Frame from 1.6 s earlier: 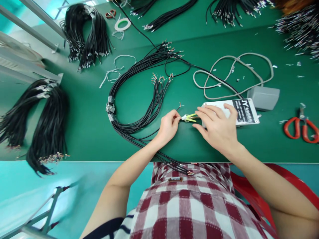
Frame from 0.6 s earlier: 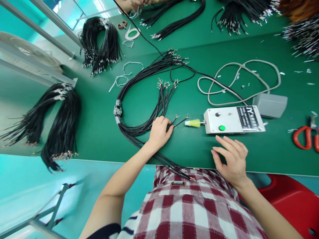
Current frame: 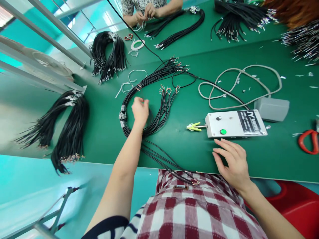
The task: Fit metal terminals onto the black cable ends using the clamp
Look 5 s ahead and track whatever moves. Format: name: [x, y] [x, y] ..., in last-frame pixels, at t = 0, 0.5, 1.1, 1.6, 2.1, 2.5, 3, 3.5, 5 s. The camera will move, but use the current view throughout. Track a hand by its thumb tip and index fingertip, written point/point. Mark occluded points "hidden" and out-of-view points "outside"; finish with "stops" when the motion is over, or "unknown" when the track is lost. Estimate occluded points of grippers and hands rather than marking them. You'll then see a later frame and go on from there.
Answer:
black cable with stripped end: [149, 126] [156, 109] stops
black cable with stripped end: hidden [147, 142] [155, 143] [155, 143] [154, 144] [153, 143] [150, 143] [148, 144] [148, 143]
left hand: [147, 100]/[145, 100] [177, 162]/[175, 164] [202, 156]/[204, 158] [199, 151]/[200, 153] [199, 147]/[201, 143] [197, 142]/[191, 144] [193, 140]/[190, 143] [185, 126]/[181, 129] [186, 126]/[182, 128]
right hand: [214, 152]/[214, 150] [214, 153]/[212, 151] [210, 152]/[207, 148] [205, 149]/[205, 150] [198, 147]/[198, 151] [200, 148]/[199, 149] [194, 142]/[194, 142] [198, 125]/[196, 127] [223, 144]/[220, 143]

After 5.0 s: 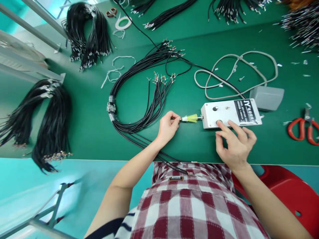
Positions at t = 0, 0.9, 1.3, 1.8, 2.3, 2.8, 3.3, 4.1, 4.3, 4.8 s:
right hand: [219, 135]/[215, 134] [209, 145]/[206, 144] [208, 145]/[205, 144] [202, 143]/[200, 137] [195, 148]/[191, 139] [194, 139]/[193, 136] [191, 138]/[191, 139] [190, 136]/[190, 134] [191, 137]/[189, 137] [188, 139]/[188, 142]

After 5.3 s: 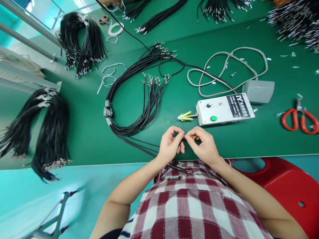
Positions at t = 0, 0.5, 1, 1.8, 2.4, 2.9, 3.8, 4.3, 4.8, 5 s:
black cable with stripped end: [140, 141] [140, 143] [133, 146] [133, 142] [134, 143] [141, 110] [155, 130] stops
black cable with stripped end: hidden hidden hidden hidden hidden hidden [135, 137] [142, 139] [140, 140] [139, 141]
left hand: [185, 132]/[182, 135] [184, 134]/[182, 138] [176, 126]/[176, 129] [176, 118]/[175, 120] [175, 118]/[174, 120] [127, 88]/[127, 88] [177, 138]/[178, 140] [186, 137]/[188, 141] [186, 132]/[186, 136] [186, 132]/[184, 136]
right hand: [187, 136]/[187, 140] [194, 135]/[192, 134] [189, 123]/[189, 122] [188, 115]/[187, 116] [217, 128]/[215, 129] [202, 143]/[199, 141] [202, 141]/[199, 138] [192, 133]/[190, 133] [192, 126]/[189, 127] [190, 128]/[188, 129]

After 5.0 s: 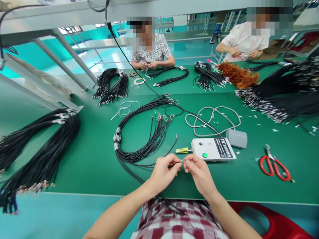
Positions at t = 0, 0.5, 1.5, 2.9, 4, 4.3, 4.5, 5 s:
black cable with stripped end: [142, 167] [141, 167] [139, 169] [142, 171] [159, 160] stops
black cable with stripped end: hidden hidden hidden hidden [132, 173] [134, 174] [136, 172] [138, 171]
left hand: [182, 163]/[181, 167] [181, 163]/[181, 166] [177, 156]/[173, 158] [174, 150]/[174, 152] [172, 186]/[172, 188] [179, 188]/[180, 191] [179, 175]/[181, 176] [187, 172]/[186, 175]
right hand: [186, 160]/[184, 161] [182, 161]/[182, 162] [182, 162]/[179, 158] [189, 152]/[186, 148] [197, 177]/[194, 173] [196, 176]/[193, 172] [191, 175]/[189, 171] [194, 167]/[190, 168]

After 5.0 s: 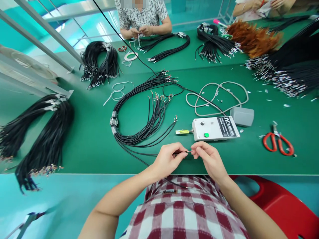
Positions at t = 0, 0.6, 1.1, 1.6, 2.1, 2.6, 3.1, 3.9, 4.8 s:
left hand: [187, 152]/[187, 155] [184, 149]/[185, 153] [182, 149]/[184, 152] [187, 148]/[180, 150] [185, 148]/[179, 149] [183, 143]/[182, 143] [179, 143]/[177, 145] [175, 132]/[172, 134] [176, 131]/[174, 132]
right hand: [196, 148]/[191, 149] [193, 149]/[191, 152] [188, 148]/[188, 151] [187, 149]/[186, 149] [182, 145]/[183, 146] [180, 146]/[181, 149] [184, 147]/[182, 146] [187, 131]/[184, 131] [195, 136]/[193, 131]

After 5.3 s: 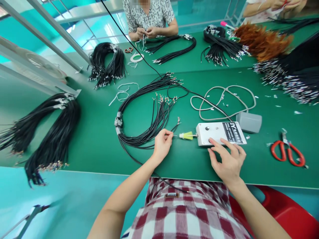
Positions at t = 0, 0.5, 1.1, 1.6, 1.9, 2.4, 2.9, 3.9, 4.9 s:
black cable with stripped end: [134, 157] [133, 158] [134, 158] [133, 158] [134, 158] [135, 157] [136, 157] [148, 117] hidden
black cable with stripped end: [167, 183] [167, 183] [167, 183] [167, 183] [167, 183] [167, 183] [167, 183] [167, 183] [138, 156]
left hand: [175, 134]/[172, 135] [178, 137]/[175, 138] [178, 136]/[174, 138] [179, 138]/[174, 140] [178, 136]/[174, 138] [180, 135]/[177, 136] [180, 135]/[178, 136] [144, 88]/[144, 86] [170, 181]/[169, 183]
right hand: [212, 148]/[212, 149] [194, 142]/[191, 137] [187, 138]/[186, 135] [189, 137]/[188, 138] [191, 136]/[187, 134] [192, 133]/[189, 138] [201, 141]/[200, 135] [207, 161]/[204, 158] [205, 160]/[202, 157]

